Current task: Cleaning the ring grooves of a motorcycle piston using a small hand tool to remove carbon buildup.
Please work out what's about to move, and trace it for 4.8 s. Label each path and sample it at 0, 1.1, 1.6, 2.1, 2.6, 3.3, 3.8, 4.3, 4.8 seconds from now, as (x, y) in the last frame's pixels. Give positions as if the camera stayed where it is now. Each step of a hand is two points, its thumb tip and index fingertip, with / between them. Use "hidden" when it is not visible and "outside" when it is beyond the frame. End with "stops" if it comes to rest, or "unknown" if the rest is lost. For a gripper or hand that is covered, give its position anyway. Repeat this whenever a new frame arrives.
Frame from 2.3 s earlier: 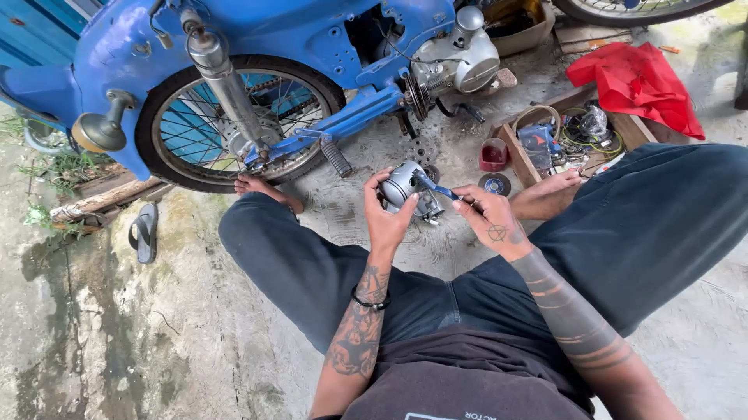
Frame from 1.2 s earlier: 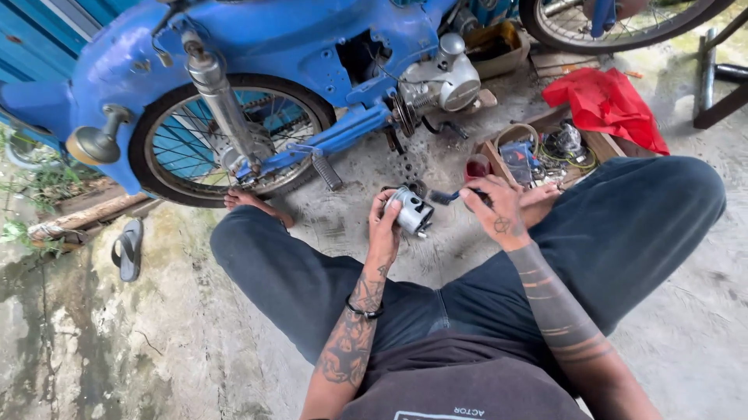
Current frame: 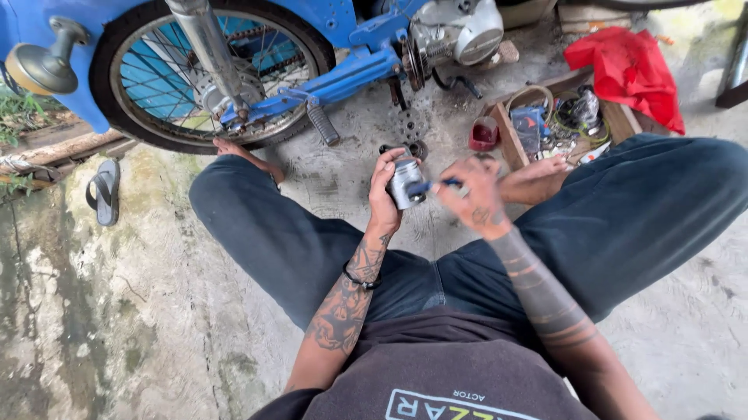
silver metal piston: (407, 183) (387, 187) (419, 180) (418, 178) (419, 176) (413, 174) (412, 177) (406, 178) (421, 176)
small blue-handled brush: (448, 183) (434, 153) (468, 163) (464, 162) (468, 162) (462, 157) (456, 165) (464, 159) (464, 162)
left hand: (391, 164)/(402, 149) (370, 171)/(374, 151) (406, 158)/(416, 146) (409, 173)/(404, 143) (415, 169)/(405, 143) (396, 163)/(406, 140) (398, 161)/(413, 141) (385, 164)/(410, 143) (407, 156)/(410, 135)
right hand: (433, 183)/(442, 181) (426, 157)/(432, 155) (460, 160)/(460, 158) (449, 158)/(450, 161) (453, 159)/(454, 162) (450, 154)/(451, 159) (433, 165)/(435, 166) (453, 153)/(452, 157) (443, 156)/(447, 161)

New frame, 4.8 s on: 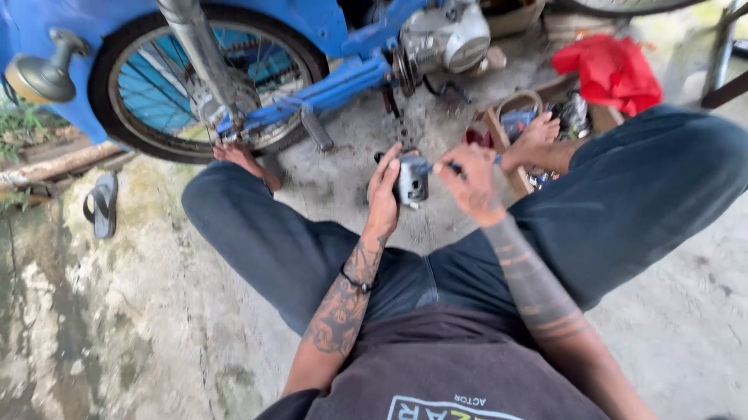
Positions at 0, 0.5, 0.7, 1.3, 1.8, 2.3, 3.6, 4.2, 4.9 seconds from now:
small blue-handled brush: (455, 167) (454, 165) (473, 156) (454, 168) (457, 165) (459, 163) (454, 167) (458, 166) (451, 168)
left hand: (398, 162)/(401, 142) (395, 160)/(395, 149) (391, 161)/(394, 151) (387, 166)/(411, 157) (397, 167)/(410, 152) (398, 167)/(405, 143) (388, 168)/(406, 147) (397, 167)/(400, 143) (399, 169)/(405, 150)
right hand: (434, 161)/(438, 166) (431, 164)/(436, 167) (451, 152)/(458, 157) (437, 165)/(438, 167) (440, 162)/(441, 166) (441, 161)/(445, 164) (435, 162)/(438, 165) (435, 166)/(444, 166) (430, 165)/(436, 169)

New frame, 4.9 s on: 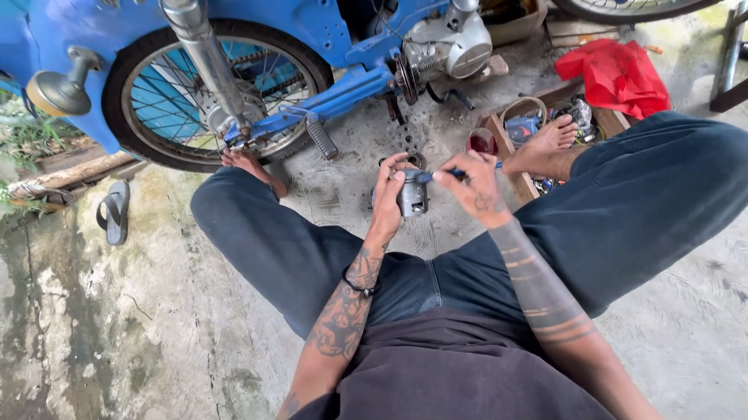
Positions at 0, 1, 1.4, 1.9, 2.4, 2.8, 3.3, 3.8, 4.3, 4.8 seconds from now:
small blue-handled brush: (452, 173) (452, 191) (451, 191) (452, 192) (450, 191) (448, 194) (465, 182) (458, 187) (463, 188) (464, 191)
left hand: (401, 174)/(407, 155) (395, 165)/(405, 158) (411, 169)/(408, 159) (420, 175)/(405, 160) (416, 173)/(403, 159) (415, 172)/(402, 158) (379, 168)/(398, 157) (386, 164)/(392, 153) (394, 171)/(418, 162) (402, 176)/(415, 161)
right hand: (432, 170)/(437, 173) (440, 173)/(438, 169) (439, 173)/(439, 171) (438, 173)/(438, 173) (435, 174)/(435, 174) (435, 176)/(435, 178) (457, 158)/(457, 160) (444, 164)/(441, 166) (451, 163)/(446, 165) (438, 182)/(439, 178)

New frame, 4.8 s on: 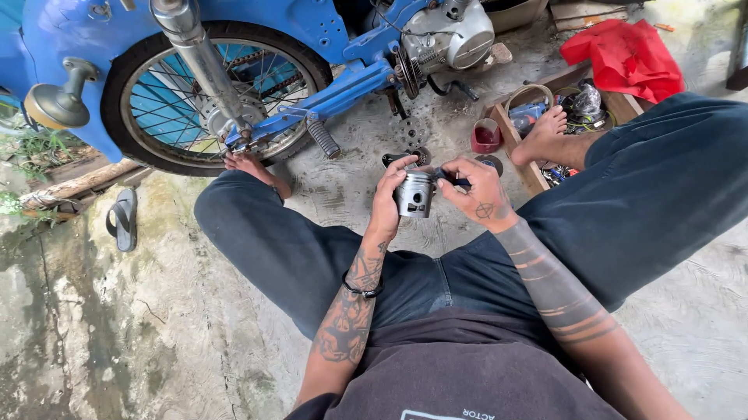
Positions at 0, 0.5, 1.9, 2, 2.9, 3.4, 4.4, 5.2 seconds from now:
silver metal piston: (415, 195) (414, 193) (419, 195) (418, 195) (405, 190) (403, 183) (419, 188) (416, 178)
small blue-handled brush: (466, 186) (472, 187) (460, 178) (460, 178) (460, 193) (458, 199) (457, 190) (469, 172)
left hand: (403, 173)/(415, 156) (405, 175)/(408, 153) (412, 178)/(417, 155) (411, 178)/(416, 154) (385, 176)/(400, 149) (381, 181)/(398, 148) (422, 195)/(408, 152) (414, 177)/(387, 149)
right hand: (440, 177)/(441, 173) (437, 181)/(436, 175) (432, 180)/(431, 172) (433, 179)/(429, 171) (451, 162)/(446, 160) (445, 169)/(438, 164) (439, 174)/(438, 159) (446, 158)/(444, 147)

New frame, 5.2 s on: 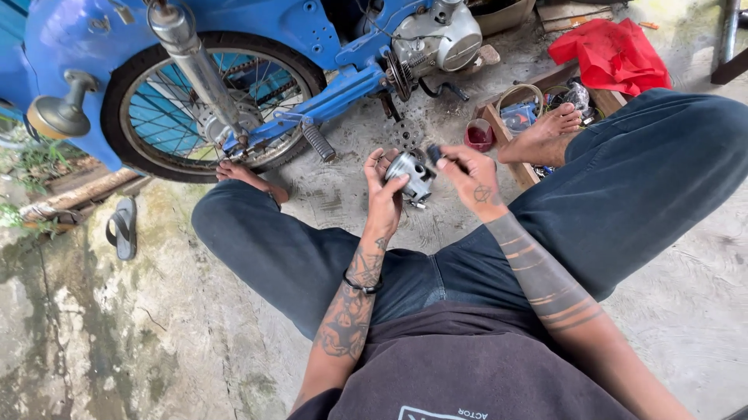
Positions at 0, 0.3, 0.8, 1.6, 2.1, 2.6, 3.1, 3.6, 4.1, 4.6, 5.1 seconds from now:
silver metal piston: (410, 177) (404, 171) (404, 187) (404, 190) (406, 194) (406, 194) (406, 194) (407, 195) (406, 195) (407, 196) (402, 182)
small blue-handled brush: (462, 170) (462, 173) (447, 186) (432, 189) (432, 203) (435, 205) (440, 208) (443, 210) (443, 211) (441, 211) (451, 200)
left hand: (408, 176)/(381, 150) (387, 165)/(386, 157) (385, 167)/(407, 157) (390, 179)/(403, 167) (402, 195)/(402, 170) (405, 198)/(403, 172) (407, 198)/(404, 172) (411, 198)/(407, 173) (406, 195)/(406, 174) (408, 194)/(406, 174) (393, 173)/(397, 156)
right hand: (439, 157)/(437, 146) (455, 154)/(451, 145) (438, 167)/(438, 164) (429, 177)/(432, 172) (430, 177)/(434, 172) (428, 179)/(432, 174) (430, 181)/(433, 176) (433, 180)/(433, 176) (429, 183)/(431, 178) (429, 183)/(431, 177) (441, 167)/(439, 163)

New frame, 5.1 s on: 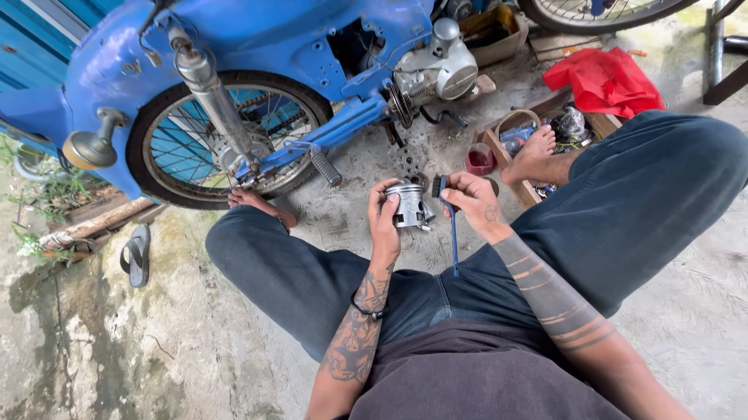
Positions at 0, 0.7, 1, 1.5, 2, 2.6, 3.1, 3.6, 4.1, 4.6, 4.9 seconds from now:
small blue-handled brush: (452, 222) (457, 213) (456, 216) (467, 216) (449, 217) (458, 208) (461, 204) (449, 214) (445, 214) (453, 199) (445, 215)
left hand: (396, 198)/(398, 182) (387, 188)/(395, 188) (392, 193)/(404, 189) (404, 199)/(410, 185) (418, 207)/(412, 183) (412, 201)/(401, 180) (394, 189)/(392, 176) (396, 192)/(399, 174) (414, 193)/(403, 171) (393, 189)/(391, 168) (389, 191)/(396, 171)
right hand: (441, 191)/(439, 187) (452, 178)/(451, 176) (449, 180)/(447, 178) (453, 182)/(450, 181) (428, 194)/(425, 192) (445, 178)/(443, 177) (446, 173)/(443, 168) (434, 181)/(435, 178) (434, 184)/(434, 181) (445, 171)/(445, 167) (437, 183)/(434, 177)

